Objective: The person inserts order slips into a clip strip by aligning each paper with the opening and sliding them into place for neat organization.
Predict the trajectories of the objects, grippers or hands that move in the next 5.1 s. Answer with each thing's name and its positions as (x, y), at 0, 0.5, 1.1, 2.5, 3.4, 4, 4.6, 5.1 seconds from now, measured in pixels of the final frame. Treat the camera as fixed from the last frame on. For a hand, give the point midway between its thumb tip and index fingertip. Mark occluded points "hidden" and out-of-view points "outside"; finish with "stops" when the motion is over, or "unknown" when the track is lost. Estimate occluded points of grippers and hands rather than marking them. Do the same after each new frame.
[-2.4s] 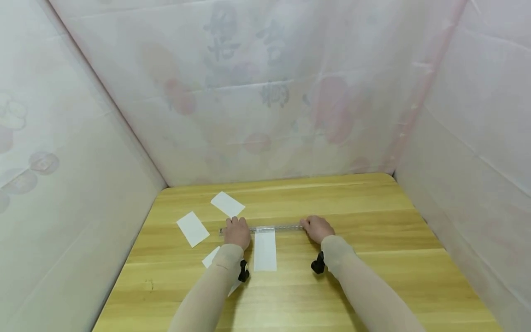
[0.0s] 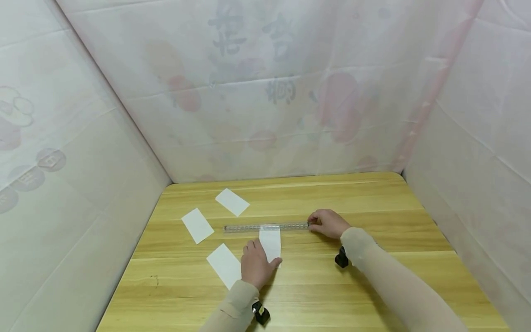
white order slip: (270, 246) (271, 247) (273, 246) (279, 246) (283, 245) (286, 245) stops
left hand: (278, 254) (271, 244) (271, 244) (276, 243) (280, 243) (283, 242) stops

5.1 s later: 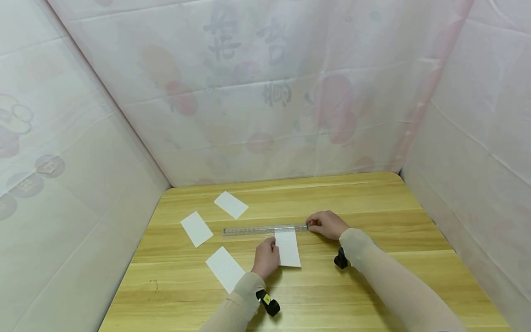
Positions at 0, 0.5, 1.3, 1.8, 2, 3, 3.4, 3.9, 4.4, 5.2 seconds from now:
white order slip: (287, 247) (287, 246) (289, 245) (290, 245) (290, 245) (292, 245) (293, 245) (295, 244) (297, 245) (300, 244)
left hand: (284, 243) (283, 244) (285, 244) (286, 243) (286, 243) (287, 242) (288, 242) (290, 242) (291, 242) (294, 241)

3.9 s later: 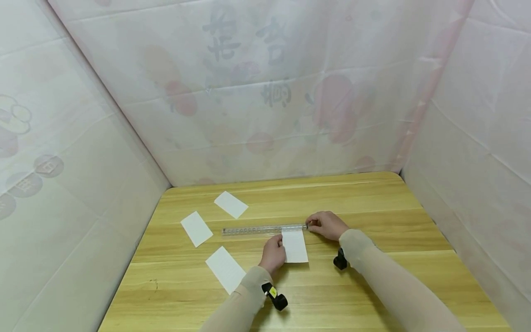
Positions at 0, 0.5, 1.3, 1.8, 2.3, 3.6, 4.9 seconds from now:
left hand: (290, 242) (291, 242) (294, 241) (296, 241) (297, 241) (314, 256) (310, 252)

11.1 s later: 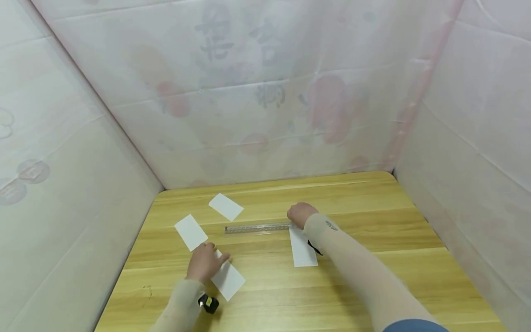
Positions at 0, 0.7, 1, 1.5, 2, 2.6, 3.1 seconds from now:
white order slip: (224, 275) (224, 275) (224, 273) (219, 269) (218, 267) (217, 262) (221, 256)
left hand: (228, 253) (231, 270) (232, 269) (230, 266) (226, 273) (226, 268) (226, 266)

